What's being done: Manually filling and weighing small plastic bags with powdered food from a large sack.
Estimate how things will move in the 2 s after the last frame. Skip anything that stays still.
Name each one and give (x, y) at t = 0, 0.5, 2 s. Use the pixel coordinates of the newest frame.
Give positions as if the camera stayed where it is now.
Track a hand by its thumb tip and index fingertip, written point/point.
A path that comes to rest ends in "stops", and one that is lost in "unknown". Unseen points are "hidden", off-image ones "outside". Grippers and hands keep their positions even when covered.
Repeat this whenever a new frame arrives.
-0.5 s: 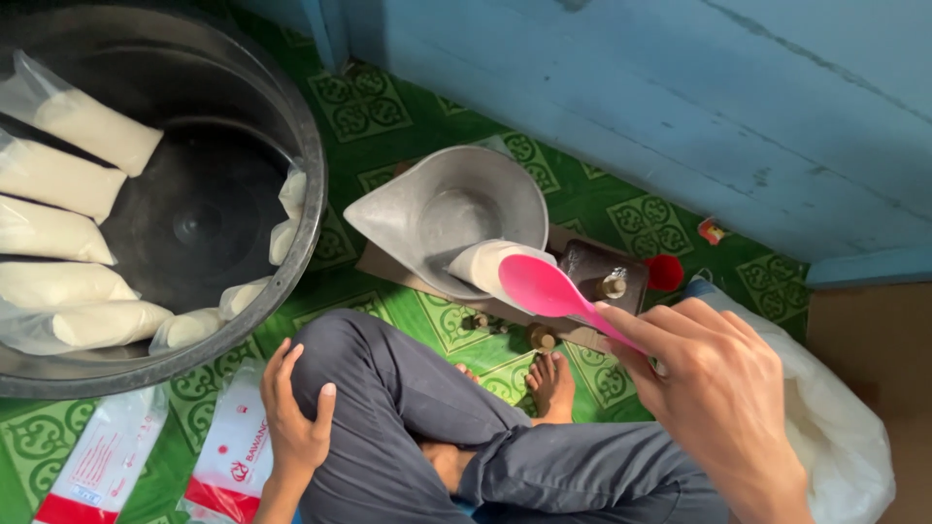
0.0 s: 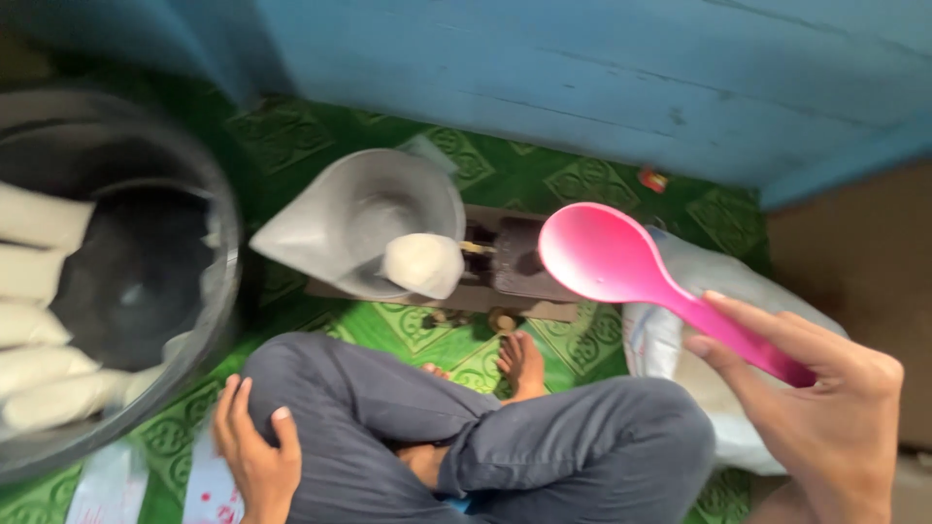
pink plastic spoon: (645, 279) (868, 395) (753, 387)
left hand: (282, 415)/(249, 385) (468, 389)/(459, 381) (374, 364)/(372, 374)
right hand: (697, 349)/(719, 295) (886, 464)/(912, 444) (747, 437)/(757, 413)

